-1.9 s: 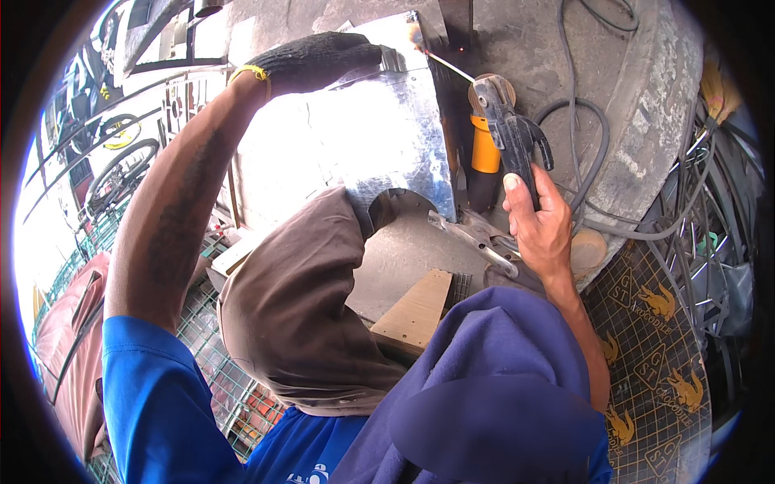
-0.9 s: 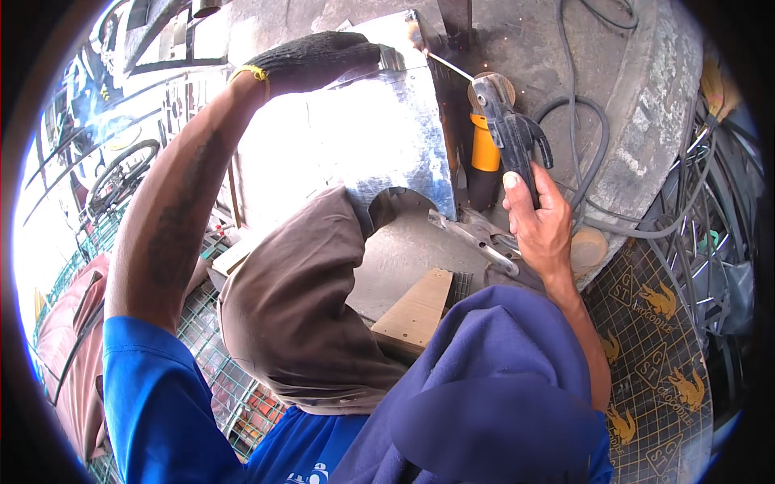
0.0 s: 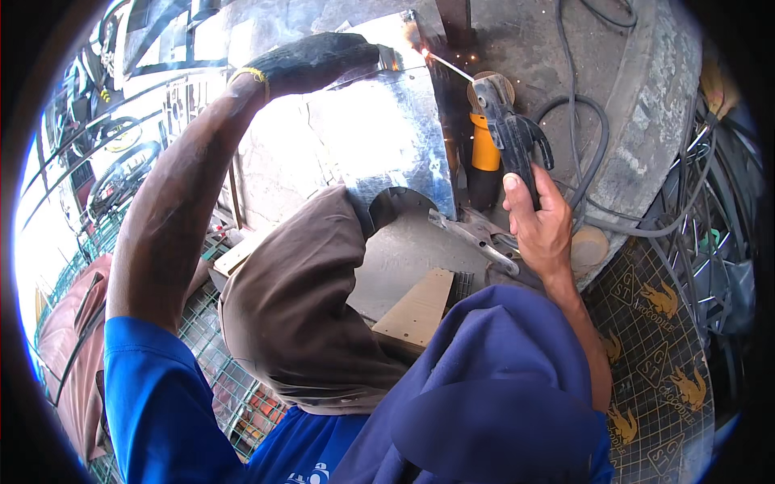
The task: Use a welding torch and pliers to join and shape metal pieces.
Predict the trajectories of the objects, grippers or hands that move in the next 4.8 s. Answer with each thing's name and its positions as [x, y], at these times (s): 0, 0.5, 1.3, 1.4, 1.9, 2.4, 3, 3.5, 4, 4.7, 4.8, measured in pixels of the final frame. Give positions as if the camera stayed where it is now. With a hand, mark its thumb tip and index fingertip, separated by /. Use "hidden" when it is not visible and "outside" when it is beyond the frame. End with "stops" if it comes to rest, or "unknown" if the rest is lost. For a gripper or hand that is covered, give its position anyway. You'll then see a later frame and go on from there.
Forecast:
black electrode holder with welding rod: [512, 137] [506, 135] [500, 131] [500, 132] [501, 136] [507, 134] [501, 133] stops

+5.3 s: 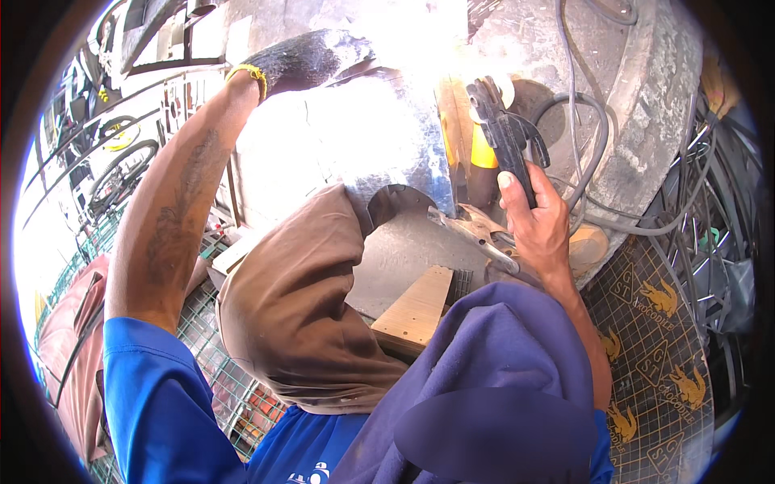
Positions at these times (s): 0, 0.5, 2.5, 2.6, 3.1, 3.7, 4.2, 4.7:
black electrode holder with welding rod: [506, 136] [512, 137] [509, 137] [509, 137] [506, 136] [514, 140] [506, 161] [506, 159]
left hand: [329, 64]/[347, 47] [361, 64]/[364, 55] [362, 67]/[371, 56] [362, 67]/[371, 56] [376, 56]/[366, 59] [381, 94]/[366, 72] [430, 214]/[406, 182] [325, 90]/[311, 59]
right hand: [504, 181]/[506, 171] [508, 179]/[510, 170] [506, 180]/[508, 168] [505, 181]/[508, 168] [503, 180]/[505, 169] [520, 192]/[523, 175] [503, 205]/[524, 177] [503, 200]/[523, 173]

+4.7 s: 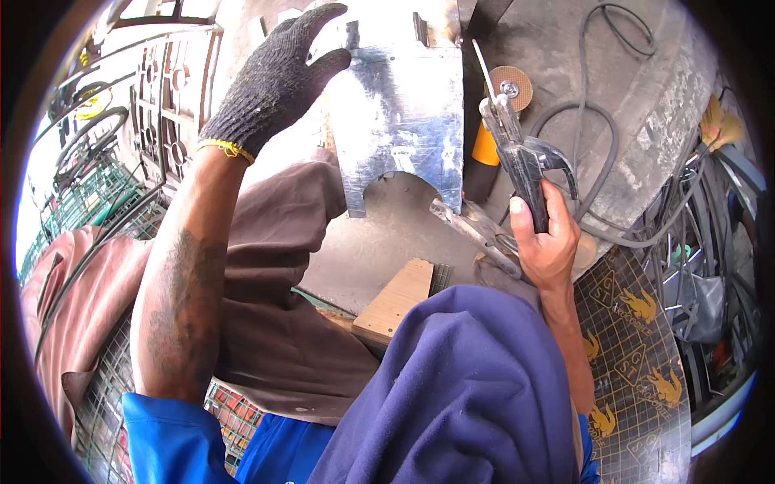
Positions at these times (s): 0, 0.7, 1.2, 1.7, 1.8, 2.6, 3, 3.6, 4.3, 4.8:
black electrode holder with welding rod: [519, 161] [518, 153] [518, 151] [518, 150] [518, 150] [522, 149] [517, 148] [523, 147] stops
left hand: [341, 57]/[329, 21] [350, 50]/[348, 30] stops
right hand: [513, 202]/[534, 177] [513, 193]/[524, 170] [516, 189]/[521, 170] stops

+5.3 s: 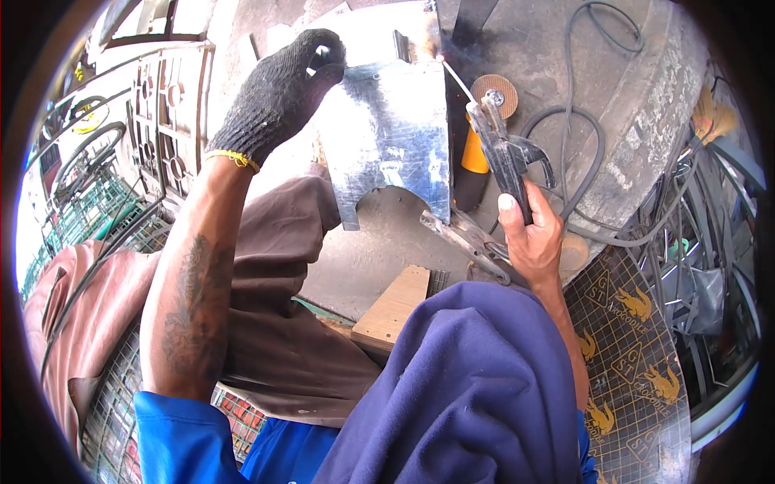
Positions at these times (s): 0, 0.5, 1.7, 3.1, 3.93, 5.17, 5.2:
black electrode holder with welding rod: [505, 157] [490, 160] [482, 155] stops
right hand: [503, 196]/[509, 176] [488, 198]/[500, 174] [482, 191]/[492, 169] stops

